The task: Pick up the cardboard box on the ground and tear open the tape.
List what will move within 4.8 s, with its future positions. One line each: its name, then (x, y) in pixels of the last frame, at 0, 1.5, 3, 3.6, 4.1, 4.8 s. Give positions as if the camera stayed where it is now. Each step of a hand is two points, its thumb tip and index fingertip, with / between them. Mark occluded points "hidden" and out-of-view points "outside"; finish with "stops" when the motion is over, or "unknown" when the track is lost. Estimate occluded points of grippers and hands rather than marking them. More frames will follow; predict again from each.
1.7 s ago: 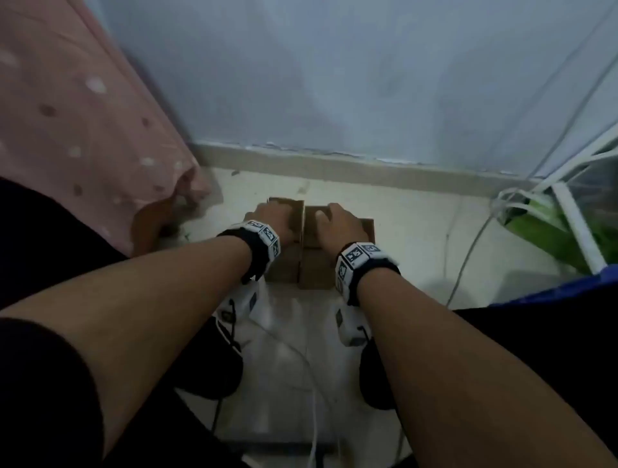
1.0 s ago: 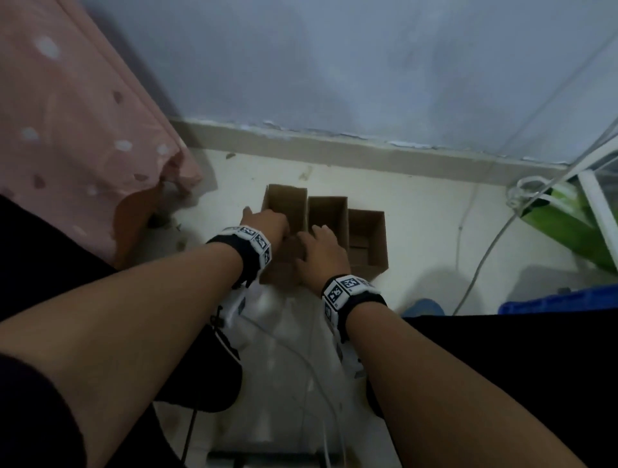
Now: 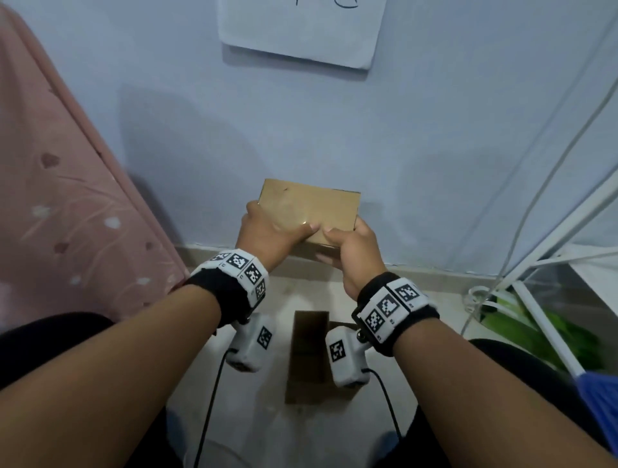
brown cardboard box with clear tape: (308, 214) (317, 234) (316, 251) (314, 255) (315, 253) (321, 253)
left hand: (316, 223)/(267, 208) (293, 221)/(269, 228) (301, 241)/(272, 252) (295, 236)/(269, 255) (291, 232)/(268, 257) (278, 227)/(268, 258)
right hand: (324, 231)/(325, 214) (322, 254)/(330, 237) (325, 270)/(335, 252) (323, 272)/(331, 250) (325, 271)/(333, 250) (329, 276)/(337, 256)

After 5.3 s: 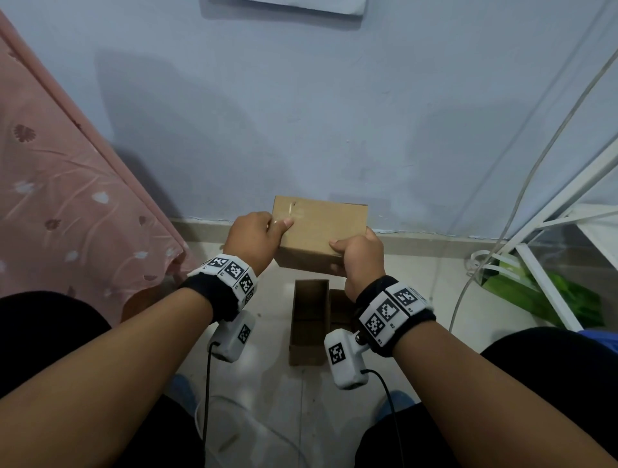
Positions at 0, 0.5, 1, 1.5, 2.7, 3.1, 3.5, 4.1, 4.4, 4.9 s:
brown cardboard box with clear tape: (318, 234) (315, 233) (315, 231) (316, 226) (328, 243) (318, 255) stops
left hand: (287, 215)/(266, 239) (285, 211)/(263, 240) (283, 205)/(259, 238) (271, 205)/(261, 236) (303, 226)/(303, 214) (296, 216)/(294, 218) (286, 196)/(280, 221) (295, 212)/(286, 229) (286, 216)/(278, 220) (305, 224)/(289, 228)
right hand: (333, 246)/(341, 228) (330, 246)/(338, 227) (328, 246)/(338, 226) (327, 248)/(334, 227) (307, 277)/(347, 221) (306, 271)/(339, 236) (303, 279)/(333, 235) (304, 275)/(334, 229) (305, 277)/(335, 230) (311, 273)/(337, 229)

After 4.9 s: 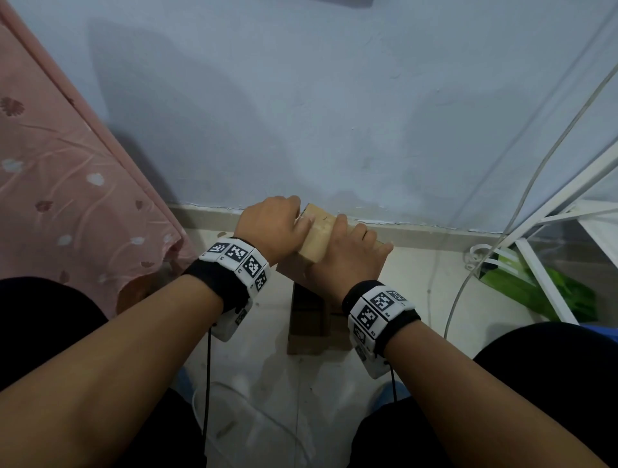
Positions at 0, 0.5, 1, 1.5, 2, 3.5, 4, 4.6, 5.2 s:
brown cardboard box with clear tape: (318, 245) (315, 248) (316, 247) (312, 250) (325, 241) (315, 234) (328, 237) (315, 240) (299, 254)
left hand: (310, 213)/(293, 217) (285, 224)/(285, 229) (276, 221)/(284, 232) (264, 209)/(270, 216) (300, 199)/(296, 205) (309, 195)/(288, 202) (303, 230)/(293, 231) (294, 209)/(296, 209) (303, 215)/(303, 218)
right hand: (314, 263)/(342, 219) (308, 264)/(335, 223) (308, 263)/(338, 219) (302, 271)/(334, 220) (313, 263)/(352, 216) (305, 257)/(345, 210) (321, 256)/(347, 212) (309, 258)/(352, 218) (310, 277)/(332, 219)

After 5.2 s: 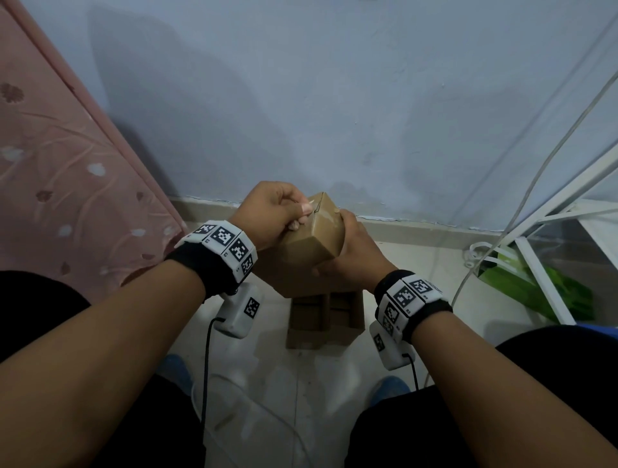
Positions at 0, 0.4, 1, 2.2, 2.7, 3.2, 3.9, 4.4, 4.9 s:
brown cardboard box with clear tape: (301, 249) (303, 250) (307, 231) (318, 222) (303, 213) (296, 226) (295, 230) (298, 230) (302, 226)
left hand: (306, 210)/(307, 212) (296, 202)/(297, 206) (282, 187)/(283, 194) (302, 187)/(305, 204) (299, 177)/(255, 164) (300, 198)/(262, 169) (265, 178)/(254, 205) (294, 202)/(266, 176) (289, 200)/(269, 176)
right hand: (312, 272)/(334, 214) (311, 272)/(332, 215) (309, 264)/(348, 206) (316, 259)/(356, 201) (305, 251)/(353, 184) (304, 264)/(331, 196) (312, 268)/(331, 204) (308, 267)/(329, 205) (315, 267)/(333, 205)

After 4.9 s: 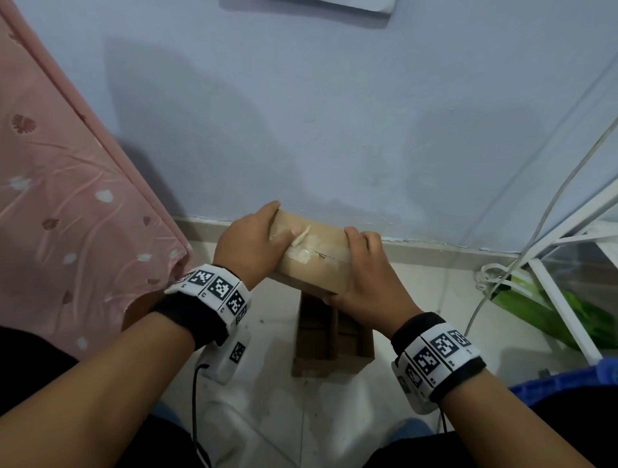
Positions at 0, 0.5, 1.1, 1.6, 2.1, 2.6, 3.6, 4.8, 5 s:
brown cardboard box with clear tape: (311, 254) (320, 247) (316, 243) (318, 245) (318, 245) (313, 242) (305, 238) (309, 240) (319, 242)
left hand: (297, 227)/(277, 202) (319, 249)/(306, 242) (305, 244)/(292, 235) (304, 246)/(306, 245) (295, 239)/(305, 238) (308, 231)/(303, 228) (296, 219)/(271, 222) (290, 222)/(279, 227) (303, 224)/(292, 235)
right hand: (324, 296)/(343, 231) (340, 283)/(352, 230) (341, 284)/(343, 224) (346, 282)/(341, 224) (342, 282)/(341, 223) (338, 277)/(341, 219) (328, 286)/(343, 220) (334, 289)/(345, 225) (345, 284)/(353, 220)

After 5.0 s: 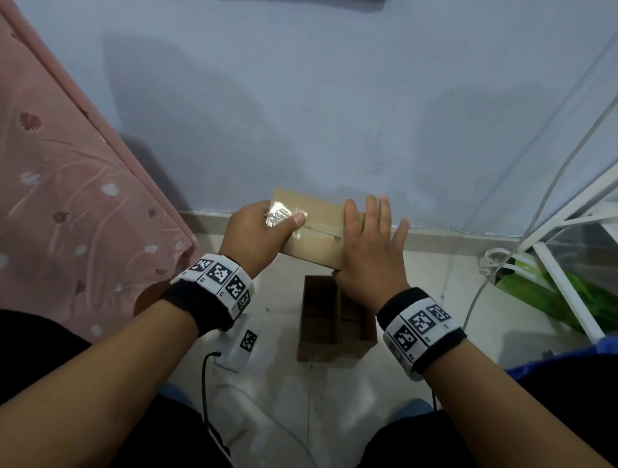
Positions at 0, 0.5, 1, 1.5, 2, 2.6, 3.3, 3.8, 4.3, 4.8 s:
brown cardboard box with clear tape: (318, 229) (319, 238) (324, 236) (323, 237) (327, 234) (327, 233) (315, 231) (311, 228) (306, 228) (304, 229)
left hand: (302, 211)/(292, 222) (318, 231)/(288, 232) (295, 221)/(301, 228) (300, 225)/(301, 233) (308, 224)/(301, 229) (290, 228)/(297, 226) (302, 232)/(278, 192) (287, 221)/(278, 190) (287, 217)/(282, 192) (286, 212)/(280, 192)
right hand: (345, 269)/(352, 206) (344, 271)/(344, 214) (352, 269)/(352, 214) (351, 270)/(350, 215) (360, 266)/(355, 211) (355, 260)/(358, 208) (332, 272)/(349, 205) (328, 273)/(346, 202) (327, 276)/(348, 207) (332, 276)/(351, 208)

